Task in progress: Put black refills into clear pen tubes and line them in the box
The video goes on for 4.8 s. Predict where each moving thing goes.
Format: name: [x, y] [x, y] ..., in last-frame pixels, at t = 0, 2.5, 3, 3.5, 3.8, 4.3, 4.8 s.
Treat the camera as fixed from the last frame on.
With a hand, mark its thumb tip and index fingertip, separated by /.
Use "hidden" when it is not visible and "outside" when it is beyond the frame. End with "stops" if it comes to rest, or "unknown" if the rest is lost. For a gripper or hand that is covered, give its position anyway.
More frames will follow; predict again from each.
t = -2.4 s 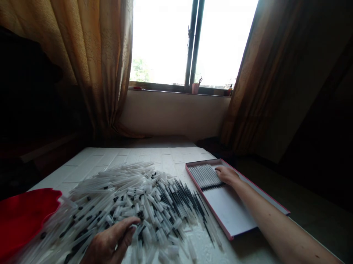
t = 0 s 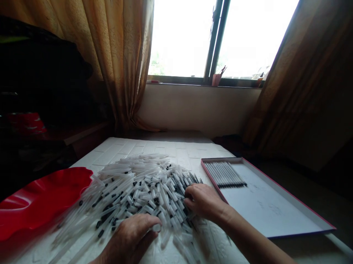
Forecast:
clear pen tube: [156, 228] hidden hidden [145, 208] [144, 209] [132, 202] [110, 191]
right hand: [188, 200]/[186, 203] [198, 211]/[192, 214] [194, 211]/[196, 217] [180, 206]/[174, 207] [154, 236]/[148, 226] [170, 222]/[167, 229] [125, 223]/[125, 198]

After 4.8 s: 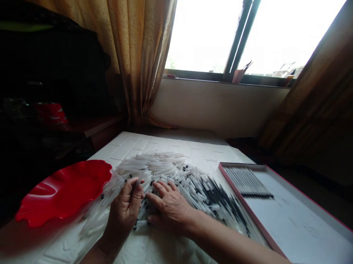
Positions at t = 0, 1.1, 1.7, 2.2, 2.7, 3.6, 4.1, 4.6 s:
clear pen tube: [134, 189] [129, 186] [122, 178] [121, 173] [136, 180] [149, 190] [185, 238] [184, 232]
pile of clear pen tubes: [152, 170] [152, 170] [148, 175] [146, 181] [154, 189] [160, 186] stops
left hand: [139, 186]/[142, 183] [133, 183]/[137, 180] [125, 177]/[129, 177] [124, 174]/[127, 178] [137, 183]/[139, 182] [150, 195]/[152, 187] [179, 245]/[185, 234] unknown
right hand: [147, 221]/[145, 195] [162, 220]/[157, 209] [147, 156]/[147, 151] [141, 172]/[142, 169] [175, 205]/[163, 181] [185, 239]/[192, 245] [179, 233]/[184, 235] [199, 220]/[196, 221]

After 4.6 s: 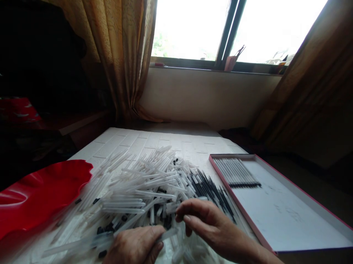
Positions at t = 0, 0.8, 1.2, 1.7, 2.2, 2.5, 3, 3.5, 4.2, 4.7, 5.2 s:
clear pen tube: [164, 235] [164, 225] [164, 227] [165, 226] [163, 224] [166, 233] [167, 236] [166, 233] [168, 238] [168, 238] [167, 235]
small black pen end cap: hidden [177, 216] [177, 219] [176, 221] [175, 220] [179, 230] [178, 230] [178, 230] hidden hidden hidden
right hand: [180, 220]/[178, 220] [177, 214]/[176, 220] [175, 216]/[174, 223] [181, 220]/[173, 222] [178, 226]/[170, 222] [182, 228]/[184, 240] [177, 227]/[196, 246] [180, 229]/[181, 235] [179, 233]/[191, 251] [178, 234]/[186, 247] [178, 238]/[184, 240]

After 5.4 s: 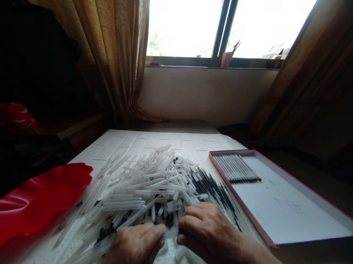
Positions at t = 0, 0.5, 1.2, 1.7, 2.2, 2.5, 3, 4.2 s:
clear pen tube: [169, 233] [169, 233] [163, 224] [165, 224] [164, 224] [165, 224] [165, 223] [168, 231]
left hand: [160, 242]/[166, 236] [160, 240]/[166, 233] [157, 232]/[163, 226] [158, 233]/[163, 227] [157, 233]/[163, 227] [157, 232]/[164, 227] [156, 233]/[163, 229] [164, 242]/[168, 233]
right hand: [176, 235]/[186, 238] [180, 238]/[184, 232] [171, 233]/[176, 240] [179, 222]/[176, 225] [183, 220]/[176, 224] [181, 219]/[173, 222] [181, 215]/[174, 220] [179, 223]/[182, 231]

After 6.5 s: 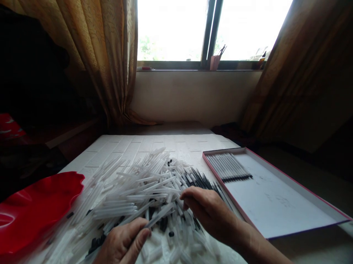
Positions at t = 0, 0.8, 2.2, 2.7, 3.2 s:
clear pen tube: [157, 218] [153, 216] [163, 227] [164, 229] [165, 230]
left hand: [148, 235]/[148, 245] [143, 231]/[146, 241] [152, 240]/[151, 254] unknown
right hand: [186, 200]/[182, 208] [172, 225]/[173, 234] [188, 216]/[185, 216] [185, 218]/[181, 219] [185, 218]/[179, 221]

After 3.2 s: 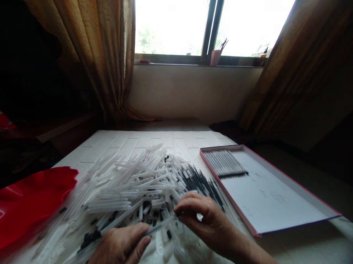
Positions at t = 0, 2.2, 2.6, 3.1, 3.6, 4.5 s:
small black pen end cap: [178, 215] [180, 222] [179, 219] [179, 221] [180, 224] [181, 224]
left hand: [148, 238]/[151, 248] [150, 243]/[152, 249] stops
right hand: [179, 214]/[174, 216] [182, 215]/[191, 231] [184, 218]/[181, 223] [181, 218]/[185, 229] [182, 219]/[184, 229] [182, 222]/[192, 236]

